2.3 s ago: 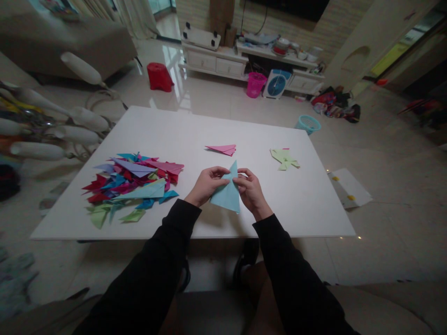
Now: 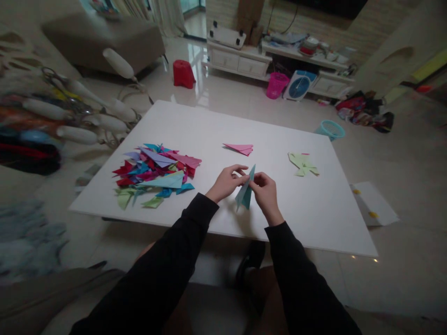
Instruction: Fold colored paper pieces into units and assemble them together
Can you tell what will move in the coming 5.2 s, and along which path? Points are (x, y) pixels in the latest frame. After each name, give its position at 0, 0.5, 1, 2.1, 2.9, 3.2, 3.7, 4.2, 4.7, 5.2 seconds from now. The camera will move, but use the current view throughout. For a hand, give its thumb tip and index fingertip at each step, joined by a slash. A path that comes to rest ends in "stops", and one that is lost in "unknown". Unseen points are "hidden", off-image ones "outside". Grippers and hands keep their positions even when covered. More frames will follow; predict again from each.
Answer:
light blue folded paper plane: (246, 191) (235, 194) (225, 199) (233, 175) (239, 141) (232, 148) (240, 149) stops
purple folded paper plane: (159, 158) (159, 158) (159, 158) (159, 158) (159, 158) (159, 158) (159, 158) (190, 144) (235, 176) (246, 174)
left hand: (250, 177)/(250, 172) (250, 185)/(250, 179) (240, 182)/(237, 184) (222, 171)/(219, 174) (216, 168)/(214, 170) (214, 166)/(212, 167) (192, 149)/(191, 157) (191, 148)/(192, 154) (232, 167)/(231, 168) (255, 167)/(250, 168)
right hand: (247, 179)/(249, 181) (240, 188)/(242, 184) (230, 193)/(239, 188) (240, 182)/(236, 181) (244, 140)/(246, 143) (235, 147)/(239, 149) (185, 153)/(188, 160) (189, 155)/(194, 159) (233, 188)/(235, 193) (247, 178)/(251, 181)

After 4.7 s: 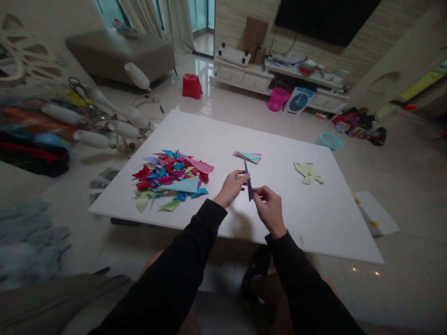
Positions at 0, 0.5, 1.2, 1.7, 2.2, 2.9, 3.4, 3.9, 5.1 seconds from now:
purple folded paper plane: (249, 181) (260, 181) (262, 187) (260, 187) (260, 188) stops
left hand: (250, 173)/(248, 174) (274, 173)/(266, 174) (274, 181)/(266, 180) (267, 179)/(264, 182) (261, 178)/(259, 182) (261, 179)/(258, 182) (265, 182)/(259, 179) (265, 182)/(260, 180) (271, 183)/(266, 184)
right hand: (252, 192)/(254, 197) (266, 183)/(268, 187) (270, 183)/(270, 185) (272, 184)/(272, 185) (279, 184)/(279, 185) (277, 183)/(278, 185) (275, 184)/(278, 185) (274, 185)/(277, 185) (267, 187)/(271, 184)

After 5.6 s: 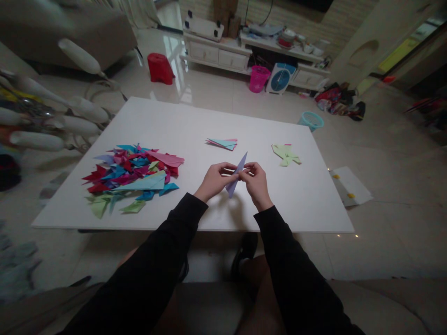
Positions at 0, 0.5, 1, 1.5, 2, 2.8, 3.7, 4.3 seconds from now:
purple folded paper plane: (236, 176) (237, 173) (233, 176) (213, 170) (210, 148) (226, 145) stops
left hand: (241, 177)/(238, 170) (238, 173)/(236, 167) (235, 170)/(230, 171) (217, 163)/(208, 161) (212, 148)/(210, 144) (226, 152)/(224, 144) (140, 197)/(140, 188) (147, 197)/(145, 184)
right hand: (238, 171)/(244, 168) (238, 166)/(241, 170) (235, 168)/(236, 173) (230, 181)/(228, 176) (222, 201)/(217, 196) (216, 206)/(212, 200) (219, 207)/(215, 201) (217, 210)/(213, 203)

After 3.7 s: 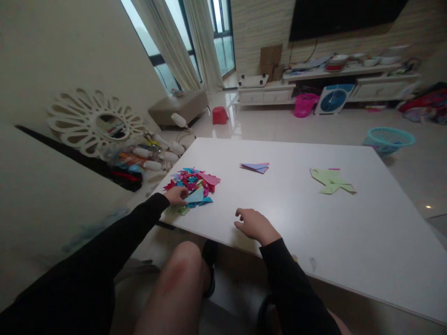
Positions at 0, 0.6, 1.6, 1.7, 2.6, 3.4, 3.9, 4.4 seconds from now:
light blue folded paper plane: (195, 195) (195, 196) (196, 192) (193, 190) (251, 180) (236, 177) (234, 179) (238, 171)
left hand: (186, 204)/(187, 198) (190, 205)/(192, 195) (193, 203)/(189, 199) (191, 195)/(187, 194) (254, 187)/(247, 183) (236, 185)/(235, 183) (234, 186)/(234, 184) (240, 180)/(239, 178)
right hand: (237, 223)/(236, 217) (235, 225)/(234, 219) (236, 226)/(234, 219) (237, 226)/(235, 219) (255, 189)/(262, 187) (233, 193)/(242, 189) (232, 193)/(239, 189) (239, 186)/(244, 183)

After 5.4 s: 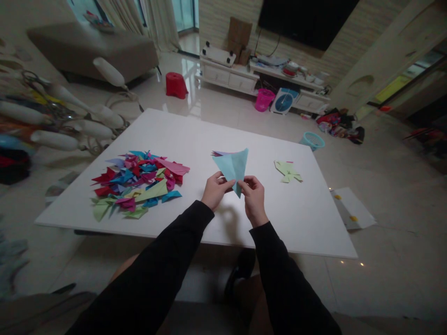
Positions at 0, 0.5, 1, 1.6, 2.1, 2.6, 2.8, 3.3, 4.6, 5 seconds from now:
light blue folded paper plane: (233, 167) (226, 171) (235, 168) (241, 168) (241, 166) (242, 168) (237, 167) (237, 165) (249, 176) (248, 179)
left hand: (239, 180)/(232, 175) (237, 182)/(229, 178) (236, 179)/(230, 176) (241, 184)/(238, 176) (241, 182)/(238, 174) (241, 179)/(239, 174) (238, 180)/(235, 174) (233, 178)/(226, 175) (235, 191)/(234, 189) (232, 184)/(232, 186)
right hand: (239, 181)/(242, 181) (235, 182)/(236, 184) (235, 182)/(240, 181) (239, 178)/(241, 181) (241, 177)/(242, 179) (240, 177)/(242, 179) (242, 177)/(241, 180) (247, 178)/(247, 181) (250, 178)/(254, 180) (251, 177)/(255, 181)

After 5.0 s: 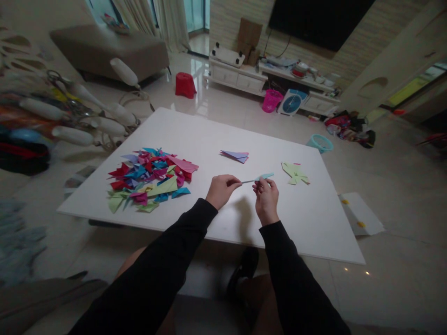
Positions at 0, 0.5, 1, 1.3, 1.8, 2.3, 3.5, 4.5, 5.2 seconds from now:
light blue folded paper plane: (258, 179) (250, 182) (235, 181) (230, 183) (222, 181) (229, 159) (235, 155) stops
light green folded paper plane: (165, 187) (165, 187) (165, 187) (165, 187) (165, 187) (165, 187) (165, 187) (201, 159) (221, 175)
left hand: (241, 183)/(241, 185) (230, 185)/(230, 184) (215, 183)/(217, 185) (217, 187)/(220, 188) (208, 187)/(212, 180) (205, 180)/(208, 173) (212, 171)/(216, 170) (207, 167)/(211, 164) (227, 172)/(225, 171)
right hand: (260, 177)/(263, 182) (257, 181)/(260, 182) (254, 182)/(262, 182) (229, 191)/(232, 184) (222, 188)/(218, 186) (232, 158)/(231, 160) (178, 186)/(177, 181) (211, 176)/(214, 180) (222, 186)/(224, 190)

